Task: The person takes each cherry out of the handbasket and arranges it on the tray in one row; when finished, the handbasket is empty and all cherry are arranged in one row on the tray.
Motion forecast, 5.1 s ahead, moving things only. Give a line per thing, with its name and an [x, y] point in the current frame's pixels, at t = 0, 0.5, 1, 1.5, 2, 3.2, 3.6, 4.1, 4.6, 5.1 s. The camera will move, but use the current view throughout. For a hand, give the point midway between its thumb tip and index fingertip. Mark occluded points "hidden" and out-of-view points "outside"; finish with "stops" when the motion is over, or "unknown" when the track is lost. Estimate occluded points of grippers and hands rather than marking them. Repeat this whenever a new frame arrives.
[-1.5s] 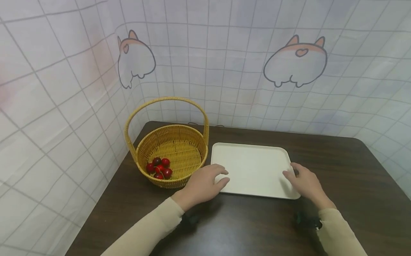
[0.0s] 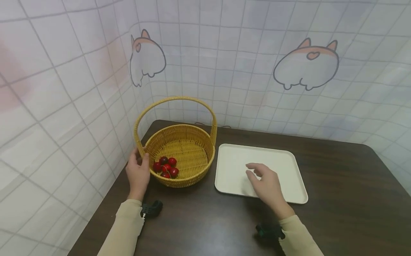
red cherry: [174, 172] [174, 172] [174, 172] [174, 172] [171, 173] [171, 169] [193, 156] [226, 160] [228, 163] [225, 164]
right hand: [245, 167] [194, 160] [175, 162] [175, 168] [171, 174] [170, 168] [191, 155] [222, 157] [226, 160] [222, 162]

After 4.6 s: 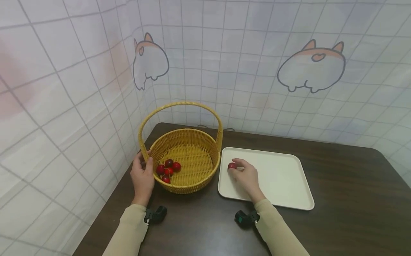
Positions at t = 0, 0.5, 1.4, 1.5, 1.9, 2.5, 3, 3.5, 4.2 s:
right hand: [230, 164] [226, 165] [233, 158] [235, 156] [213, 158] [182, 160] [176, 162] [175, 167] [177, 159]

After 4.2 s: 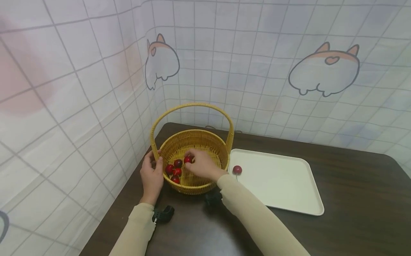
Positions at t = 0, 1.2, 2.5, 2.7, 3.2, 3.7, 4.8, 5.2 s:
red cherry: [188, 160] [245, 160] [249, 170] stops
right hand: [186, 159] [242, 159] [246, 169] [246, 169] [247, 167] [243, 159] [178, 174] [177, 178]

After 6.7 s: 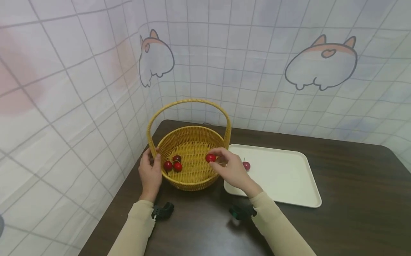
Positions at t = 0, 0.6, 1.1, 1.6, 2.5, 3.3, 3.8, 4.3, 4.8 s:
red cherry: [211, 158] [252, 159] [258, 164] stops
right hand: [209, 157] [247, 157] [253, 163] [251, 165] [251, 165] [251, 165] [253, 163] [238, 155] [203, 158]

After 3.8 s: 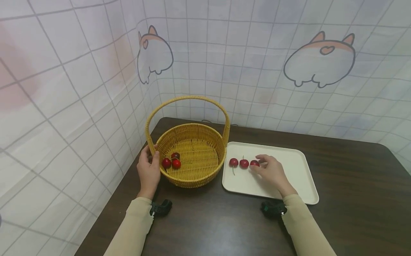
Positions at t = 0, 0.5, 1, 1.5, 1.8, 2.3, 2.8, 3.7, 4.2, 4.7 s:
red cherry: [176, 164] [176, 164] [176, 164] [176, 164] [178, 164] [179, 167] [188, 163] [240, 160] [267, 158] [272, 164]
right hand: [252, 160] [236, 152] [202, 155] [179, 161] [175, 164] [175, 169] [183, 162] [235, 159] [261, 157] [266, 162]

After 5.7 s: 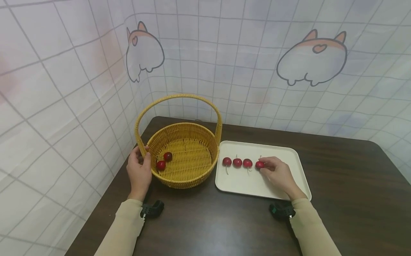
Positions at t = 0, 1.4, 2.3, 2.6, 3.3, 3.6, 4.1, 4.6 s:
red cherry: [161, 166] [161, 166] [161, 166] [161, 166] [160, 168] [161, 170] [164, 171] [170, 159]
right hand: [258, 163] [261, 154] [199, 158] [183, 155] [160, 164] [160, 169] [162, 170] [169, 160]

